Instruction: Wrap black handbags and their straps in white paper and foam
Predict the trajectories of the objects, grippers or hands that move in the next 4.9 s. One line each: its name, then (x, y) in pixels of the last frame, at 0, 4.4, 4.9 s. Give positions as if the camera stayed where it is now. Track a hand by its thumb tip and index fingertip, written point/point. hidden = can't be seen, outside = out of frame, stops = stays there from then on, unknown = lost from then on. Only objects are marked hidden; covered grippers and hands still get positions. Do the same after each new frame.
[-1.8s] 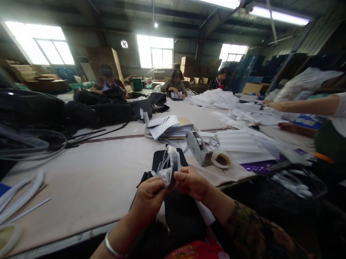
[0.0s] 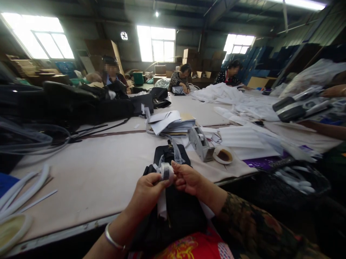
black strap wrapped in plastic and white paper: (166, 173) (164, 186) (165, 192)
left hand: (169, 181)/(169, 185) (169, 194)/(173, 202) (171, 188)/(173, 191)
right hand: (169, 165)/(173, 176) (160, 191)/(163, 202) (164, 191)/(170, 199)

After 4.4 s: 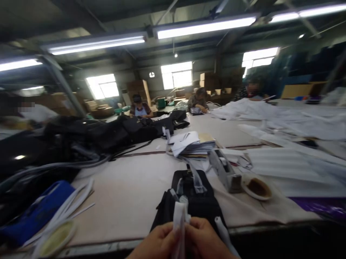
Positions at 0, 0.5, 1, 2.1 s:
black strap wrapped in plastic and white paper: (181, 218) (182, 225) (181, 226) (179, 225)
left hand: (184, 228)/(191, 240) (187, 222)/(191, 225) (185, 221)/(190, 232) (179, 225)/(182, 237)
right hand: (176, 223)/(180, 238) (181, 223)/(187, 235) (187, 227)/(193, 241) (185, 220)/(173, 213)

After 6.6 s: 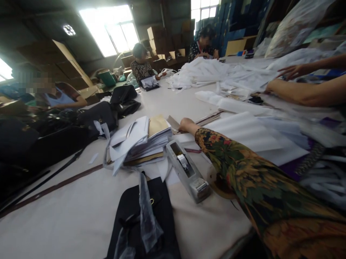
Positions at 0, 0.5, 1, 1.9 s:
flat metal blade strip: (175, 124) (178, 137) (159, 131) (181, 178)

